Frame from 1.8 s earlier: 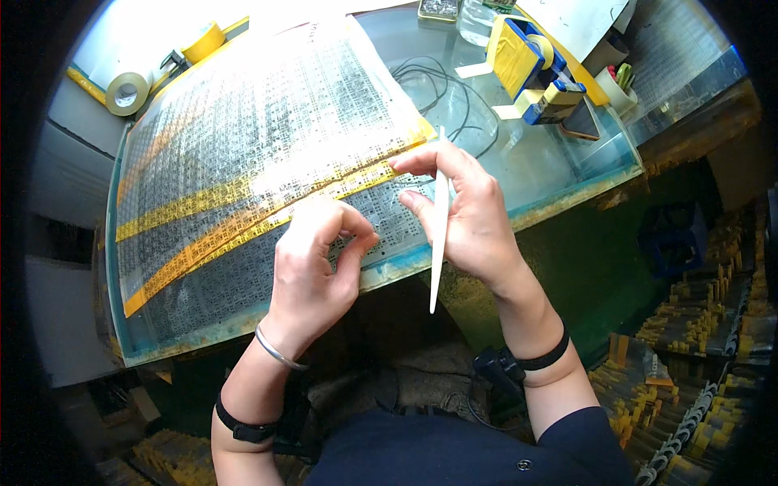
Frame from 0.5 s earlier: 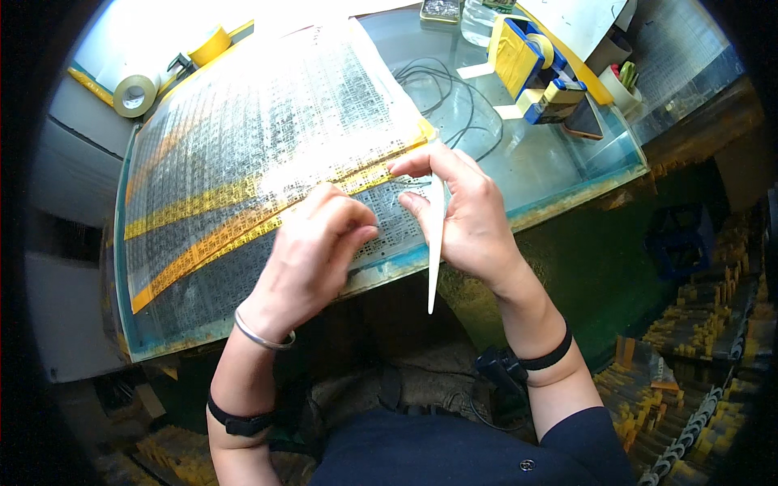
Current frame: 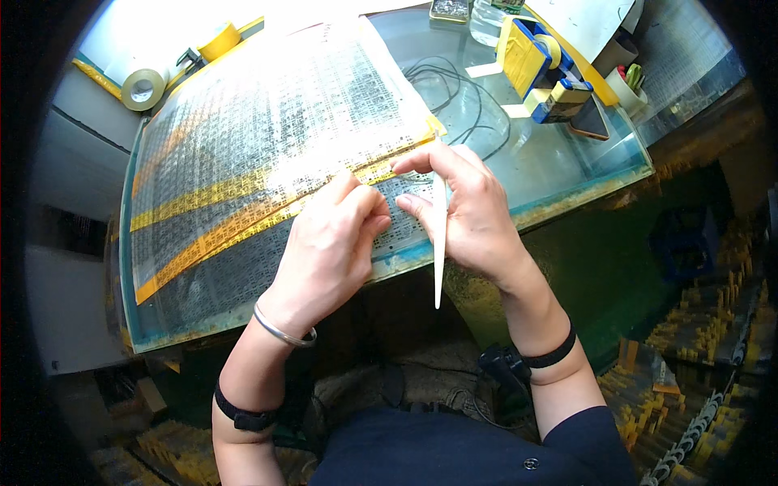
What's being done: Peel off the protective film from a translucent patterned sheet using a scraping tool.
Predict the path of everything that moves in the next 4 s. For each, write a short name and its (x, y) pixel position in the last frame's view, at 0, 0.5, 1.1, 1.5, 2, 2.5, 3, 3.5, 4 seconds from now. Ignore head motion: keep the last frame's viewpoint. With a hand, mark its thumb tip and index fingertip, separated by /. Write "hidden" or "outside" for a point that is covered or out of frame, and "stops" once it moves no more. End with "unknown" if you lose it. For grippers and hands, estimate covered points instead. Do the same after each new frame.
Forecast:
white scraping tool: (439, 225) (437, 227) (431, 223) (435, 224) (424, 229) (427, 230) (446, 222) (395, 202) (365, 217)
left hand: (378, 225)/(375, 219) (371, 241)/(379, 209) (336, 265)/(336, 261) (375, 239)/(377, 220) (368, 239)/(366, 235) (360, 250)/(339, 227) (387, 233)/(367, 241) (393, 242)/(378, 234) (310, 269)/(295, 278)
right hand: (409, 198)/(408, 167) (407, 203)/(405, 172) (404, 204)/(405, 174) (398, 207)/(403, 172) (397, 211)/(400, 178) (397, 214)/(400, 181) (405, 207)/(403, 178) (341, 161)/(337, 156) (325, 181)/(332, 169)

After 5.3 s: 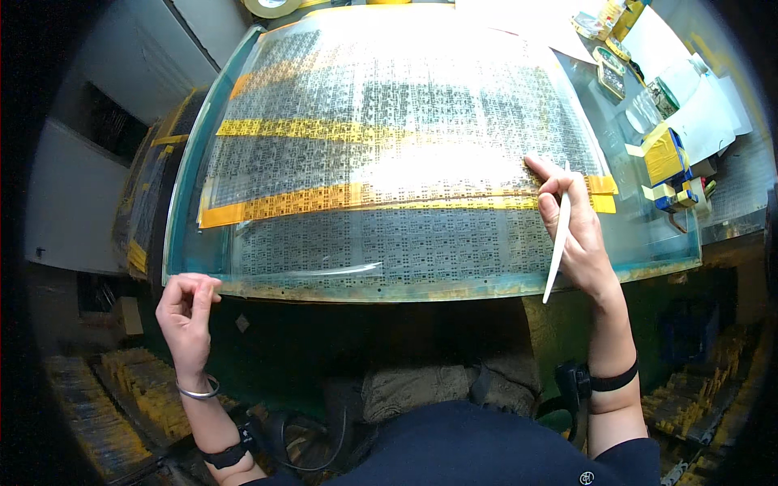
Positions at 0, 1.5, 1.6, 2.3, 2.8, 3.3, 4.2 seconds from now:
white scraping tool: (560, 233) (451, 295) (456, 294) (434, 286) (435, 285) (487, 257) (469, 235)
strip of clear film: (310, 273) (310, 306) (304, 304) (300, 308) (287, 318) (405, 287) (418, 301)
translucent patterned sheet: (401, 162) (401, 162) (401, 162) (395, 160) (386, 158) (411, 153) (439, 170)
left hand: (203, 280)/(203, 297) (187, 342)/(324, 242) (182, 320)/(320, 258) (173, 289)/(268, 321) (299, 327)/(268, 276) (396, 308)/(383, 304) (396, 325)/(383, 326)
right hand: (541, 197)/(544, 190) (426, 285)/(449, 263) (426, 279)/(451, 259) (426, 256)/(437, 246) (427, 254)/(440, 246) (478, 228)/(493, 202) (457, 206)/(470, 158)

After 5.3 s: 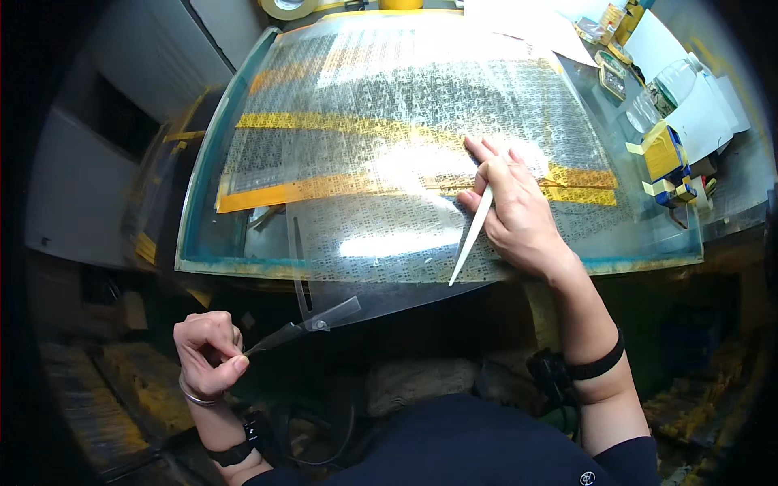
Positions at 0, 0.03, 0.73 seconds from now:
white scraping tool: (478, 222) (477, 221) (524, 203)
strip of clear film: (301, 327) (300, 328) (234, 328)
translucent patterned sheet: (432, 164) (431, 164) (466, 140)
left hand: (246, 361)/(232, 358) (243, 361)/(229, 358) (222, 351)/(222, 351)
right hand: (462, 196)/(475, 143) (462, 195)/(476, 142) (515, 165)/(535, 163)

